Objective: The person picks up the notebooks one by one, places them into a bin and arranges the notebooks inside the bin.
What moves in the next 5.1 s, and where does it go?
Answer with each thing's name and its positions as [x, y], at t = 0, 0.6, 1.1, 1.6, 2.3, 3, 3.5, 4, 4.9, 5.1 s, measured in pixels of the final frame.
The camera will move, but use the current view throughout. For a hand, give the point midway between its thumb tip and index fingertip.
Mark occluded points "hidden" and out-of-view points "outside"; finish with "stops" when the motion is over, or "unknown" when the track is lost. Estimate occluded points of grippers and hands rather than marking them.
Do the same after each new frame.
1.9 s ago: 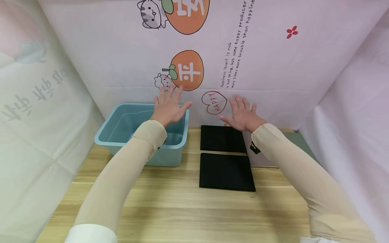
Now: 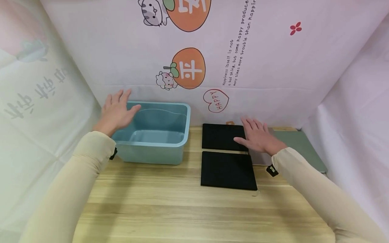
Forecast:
left hand: [139, 96] [125, 105] [116, 114] [112, 121] stops
right hand: [241, 128] [245, 141] [244, 152] [243, 158] [244, 166] [243, 163] [242, 164] [242, 164] [240, 162] [240, 161]

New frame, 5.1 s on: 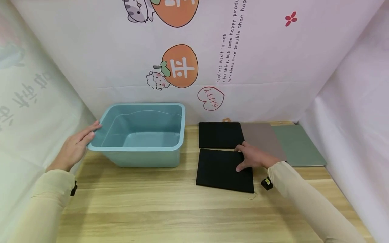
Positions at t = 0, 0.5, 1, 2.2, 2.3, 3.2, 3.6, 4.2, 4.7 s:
black notebook: [225, 170] [225, 169] [225, 170] [225, 149] [225, 145] [220, 129] [213, 125] [199, 121] [188, 122]
right hand: [238, 160] [239, 156] [241, 153] [242, 129] [243, 126] [239, 111] [234, 107] [220, 103] [210, 104]

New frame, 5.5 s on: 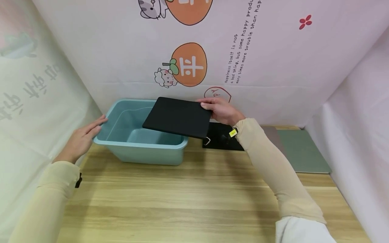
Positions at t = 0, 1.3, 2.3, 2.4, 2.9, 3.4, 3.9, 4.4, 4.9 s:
black notebook: [179, 117] [155, 117] [146, 123] [146, 124] [145, 126] [144, 127] [146, 131] [147, 133] [153, 137]
right hand: [202, 102] [177, 101] [166, 106] [166, 106] [164, 108] [162, 110] [162, 115] [162, 119] [159, 117]

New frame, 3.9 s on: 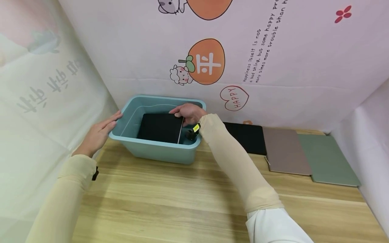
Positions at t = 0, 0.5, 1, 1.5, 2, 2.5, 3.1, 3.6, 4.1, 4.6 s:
black notebook: [160, 130] [161, 131] [166, 136] stops
right hand: [176, 113] [176, 117] [173, 115] [171, 111] [172, 109] [174, 105] [181, 103] [188, 101] [199, 103] [210, 104]

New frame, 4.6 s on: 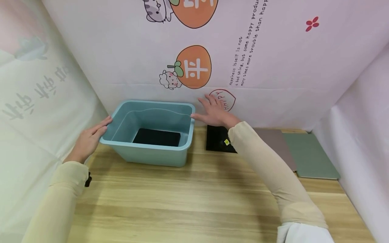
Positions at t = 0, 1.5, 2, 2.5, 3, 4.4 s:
right hand: [199, 107] [225, 123] [233, 128] [234, 131] [233, 131] [239, 137]

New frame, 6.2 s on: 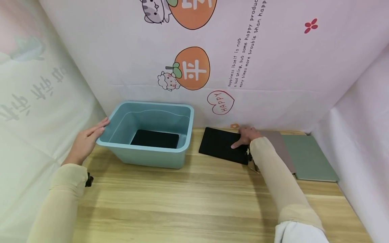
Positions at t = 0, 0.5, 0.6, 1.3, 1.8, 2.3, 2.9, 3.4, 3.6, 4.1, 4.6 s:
black notebook: [224, 145] [224, 145] [224, 145] [225, 145] [224, 143] [225, 141] [225, 145] [225, 144] [225, 142] [225, 136] [228, 134]
right hand: [239, 139] [239, 140] [239, 140] [238, 138] [239, 134] [240, 130] [242, 131] [243, 129] [243, 128] [246, 124] [248, 120]

